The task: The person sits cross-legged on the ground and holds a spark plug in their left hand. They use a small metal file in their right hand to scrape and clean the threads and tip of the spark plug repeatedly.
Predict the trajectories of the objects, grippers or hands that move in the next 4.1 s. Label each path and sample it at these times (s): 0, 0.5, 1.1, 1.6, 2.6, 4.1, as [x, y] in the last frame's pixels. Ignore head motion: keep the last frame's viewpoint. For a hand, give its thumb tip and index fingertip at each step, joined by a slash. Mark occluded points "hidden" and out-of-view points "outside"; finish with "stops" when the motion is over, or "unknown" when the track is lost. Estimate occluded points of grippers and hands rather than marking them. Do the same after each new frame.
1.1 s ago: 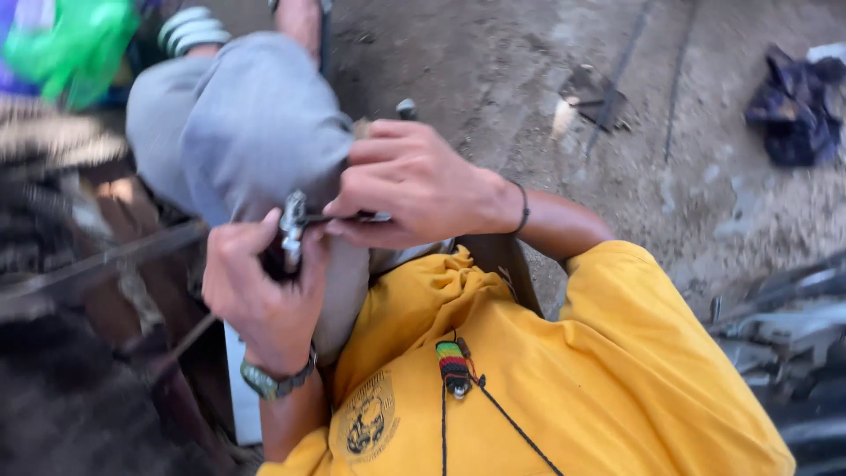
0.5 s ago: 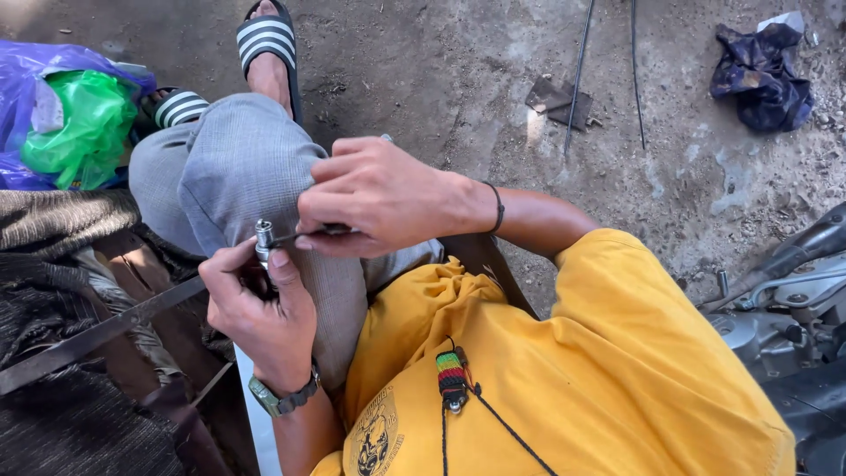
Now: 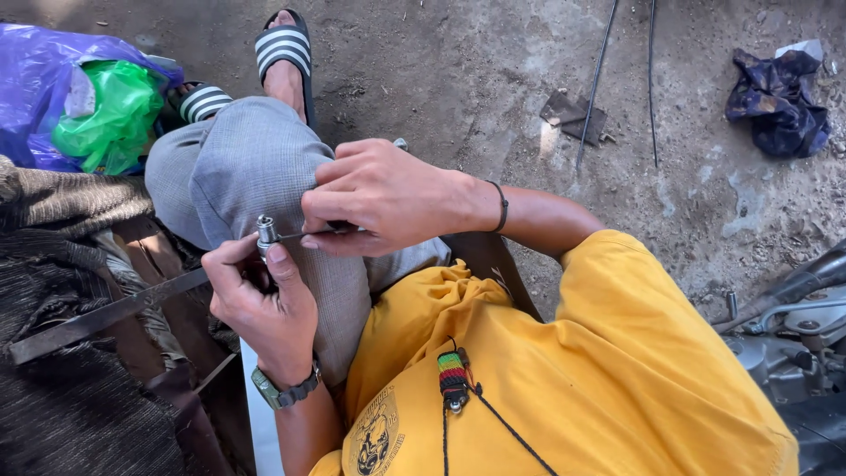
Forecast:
spark plug: [267, 242] [268, 240] [268, 241] [250, 260] [229, 274] [214, 289]
small metal file: [317, 231] [317, 232] [318, 231] [318, 215] [299, 240] [265, 248]
left hand: [271, 244]/[255, 244] [268, 244]/[257, 243] [266, 244]/[257, 241] [258, 258]/[242, 254] [210, 294]/[230, 261] [179, 314]/[224, 273]
right hand: [300, 241]/[320, 229] [297, 239]/[316, 228] [294, 241]/[317, 229] [288, 232]/[322, 220] [276, 249]/[290, 237] [251, 260]/[289, 244]

